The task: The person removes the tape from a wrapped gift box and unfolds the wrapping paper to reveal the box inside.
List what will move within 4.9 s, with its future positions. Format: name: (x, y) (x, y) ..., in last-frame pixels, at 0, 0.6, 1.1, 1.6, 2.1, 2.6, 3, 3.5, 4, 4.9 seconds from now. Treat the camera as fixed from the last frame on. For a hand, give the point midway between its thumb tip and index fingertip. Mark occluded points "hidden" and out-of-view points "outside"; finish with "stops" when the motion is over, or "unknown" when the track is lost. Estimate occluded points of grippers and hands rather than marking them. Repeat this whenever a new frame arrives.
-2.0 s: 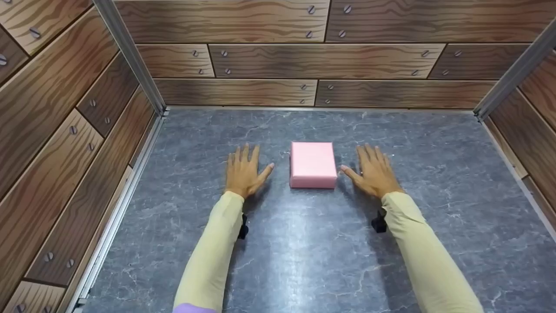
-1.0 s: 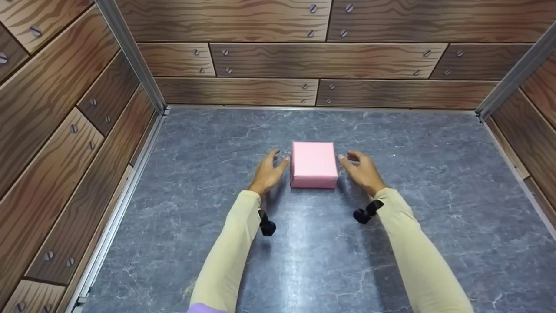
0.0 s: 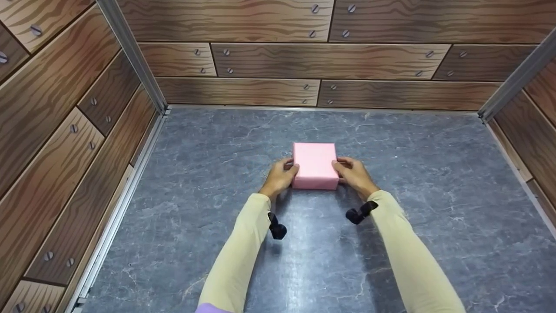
pink wrapped gift box: (315, 165) (317, 163) (316, 159) (317, 157) (318, 153) (319, 153) (320, 154) (317, 160) (316, 165) (315, 171)
left hand: (304, 166) (305, 164) (305, 162) (304, 156) (302, 153) (301, 151) (301, 152) (301, 153) (303, 161) (306, 174)
right hand: (341, 164) (342, 162) (343, 160) (346, 156) (348, 155) (348, 155) (349, 154) (347, 157) (344, 168) (342, 179)

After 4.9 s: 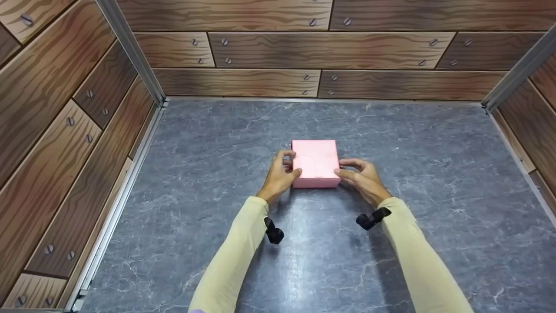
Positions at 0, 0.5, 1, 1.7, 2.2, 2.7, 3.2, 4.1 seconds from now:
left hand: (306, 166) (308, 161) (318, 163) (318, 164) unknown
right hand: (342, 171) (346, 164) (336, 159) stops

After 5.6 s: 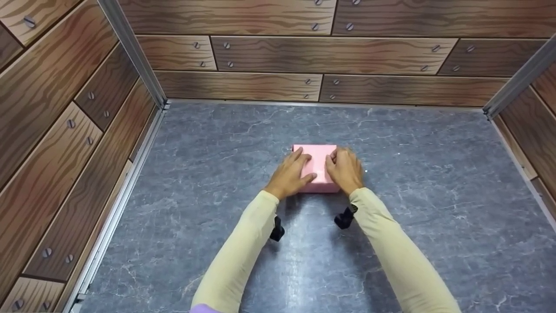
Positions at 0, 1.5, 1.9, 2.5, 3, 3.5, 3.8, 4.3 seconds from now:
right hand: (336, 164) (341, 163) (347, 164) (354, 164) (355, 164) (358, 164) (365, 165) (369, 169)

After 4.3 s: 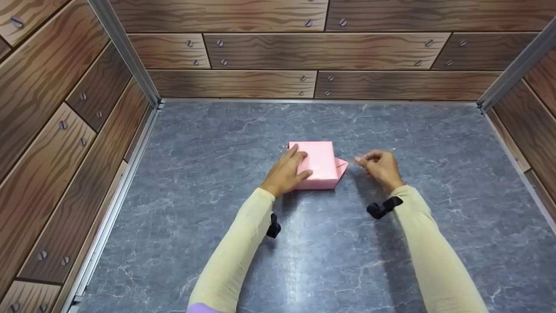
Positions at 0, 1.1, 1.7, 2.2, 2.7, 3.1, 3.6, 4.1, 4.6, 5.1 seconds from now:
right hand: (364, 164) (352, 169) (346, 172) (346, 167) (342, 167) (338, 166) (338, 163) (334, 163) stops

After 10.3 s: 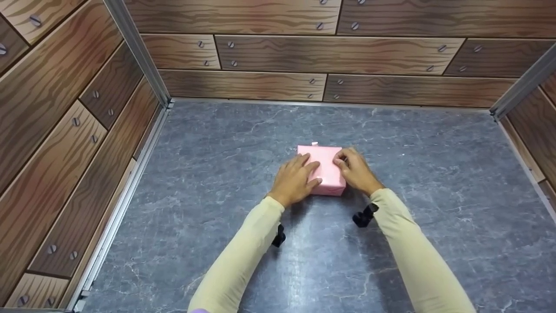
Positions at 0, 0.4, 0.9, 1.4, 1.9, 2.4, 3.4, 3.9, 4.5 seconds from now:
right hand: (342, 166) (349, 163) (352, 165) (357, 166) (364, 168) (366, 169) (373, 174) (372, 175) (366, 168)

